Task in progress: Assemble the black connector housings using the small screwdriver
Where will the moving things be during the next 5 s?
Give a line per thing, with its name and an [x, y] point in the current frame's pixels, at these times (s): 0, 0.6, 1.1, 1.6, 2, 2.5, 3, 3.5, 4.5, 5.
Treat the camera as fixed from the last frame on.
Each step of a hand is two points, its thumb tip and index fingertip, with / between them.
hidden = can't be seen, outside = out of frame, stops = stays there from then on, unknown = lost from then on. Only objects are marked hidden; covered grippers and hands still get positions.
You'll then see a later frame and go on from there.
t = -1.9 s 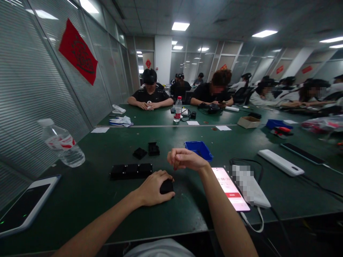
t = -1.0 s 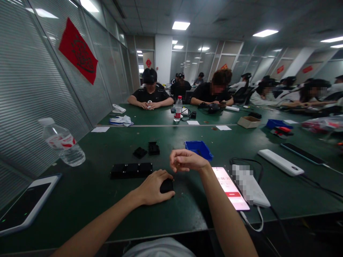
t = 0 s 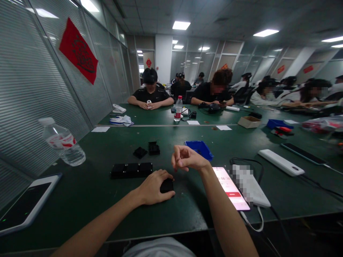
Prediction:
right hand: [178, 164]/[180, 159] [177, 154]/[173, 163] [177, 161]/[177, 159] [177, 160]/[176, 160] [176, 158]/[173, 162] [178, 153]/[171, 157] [178, 162]/[177, 158] [172, 167]/[175, 157] [178, 157]/[175, 159] [179, 154]/[178, 164]

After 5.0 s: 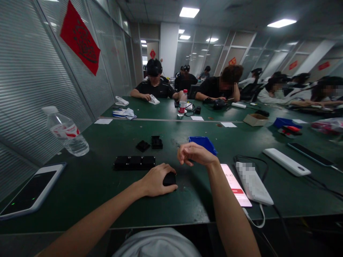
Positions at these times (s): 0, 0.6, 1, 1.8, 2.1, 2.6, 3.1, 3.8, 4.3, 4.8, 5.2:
right hand: [184, 148]/[183, 158] [185, 155]/[183, 156] [182, 150]/[181, 151] [184, 150]/[182, 155] [184, 156]/[181, 157] [185, 155]/[181, 158] [187, 151]/[184, 163] [188, 157]/[185, 156] [185, 154]/[180, 157] [183, 147]/[180, 153] [184, 149]/[182, 154]

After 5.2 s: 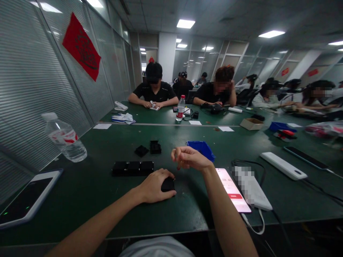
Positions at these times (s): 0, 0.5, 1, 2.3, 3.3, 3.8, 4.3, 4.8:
right hand: [181, 154]/[179, 160] [180, 154]/[178, 156] [179, 151]/[175, 152] [172, 164]/[167, 160] [181, 145]/[179, 144] [196, 156]/[192, 150] stops

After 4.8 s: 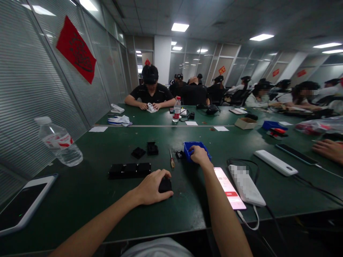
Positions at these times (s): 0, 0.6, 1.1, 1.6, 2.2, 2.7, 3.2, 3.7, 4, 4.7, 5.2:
tiny screw: hidden hidden hidden hidden [162, 160] [160, 164] [161, 167] [165, 171] [167, 172] hidden hidden
left hand: [171, 193]/[170, 179] [171, 193]/[170, 178] [171, 195]/[172, 177] [169, 190]/[172, 172] [160, 169]/[160, 164] [158, 168]/[159, 166] [158, 169]/[159, 166] [162, 172]/[164, 170] [164, 176]/[167, 172] [167, 191]/[172, 170] [169, 187]/[170, 169]
right hand: [193, 157]/[189, 150] [194, 155]/[190, 148] [196, 153]/[191, 146] [182, 143]/[186, 138] [164, 163]/[163, 151] [163, 167]/[159, 156] [162, 171]/[160, 170] [165, 174]/[165, 173] [168, 177]/[168, 176] [175, 183]/[175, 183] [174, 184]/[174, 185]

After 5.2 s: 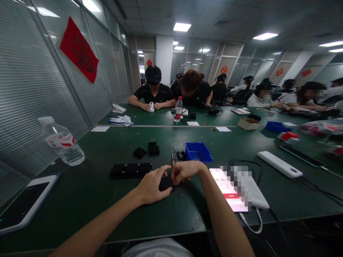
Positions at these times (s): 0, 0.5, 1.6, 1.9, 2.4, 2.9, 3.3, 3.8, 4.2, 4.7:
small screwdriver with amber handle: [173, 158] [173, 158] [170, 159] [177, 152] [178, 154] [171, 171] stops
left hand: [170, 188]/[171, 169] [168, 189]/[173, 172] [168, 192]/[170, 190] stops
right hand: [175, 185]/[175, 186] [171, 172]/[170, 169] [175, 168]/[171, 162] [176, 151]/[177, 147] [182, 147]/[178, 145] [175, 160]/[170, 161] [175, 163]/[170, 164] [175, 165]/[170, 167] [175, 169]/[170, 165] [175, 164]/[169, 167]

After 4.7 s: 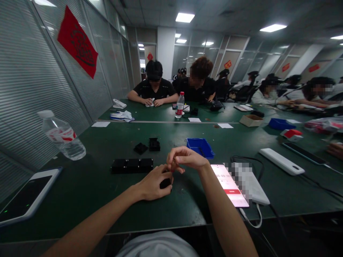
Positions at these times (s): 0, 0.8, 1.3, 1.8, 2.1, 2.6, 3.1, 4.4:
left hand: [171, 187]/[172, 184] [170, 187]/[172, 184] [170, 187]/[172, 185] [170, 187]/[172, 185] [171, 187]/[172, 185] [171, 187]/[172, 184] [171, 187]/[172, 184] [171, 187]/[175, 172]
right hand: [177, 159]/[170, 162] [179, 161]/[175, 163] [182, 164]/[178, 162] [181, 161]/[175, 159] [179, 161]/[174, 162] [176, 162]/[175, 158] [179, 164]/[173, 162] [182, 159]/[168, 159]

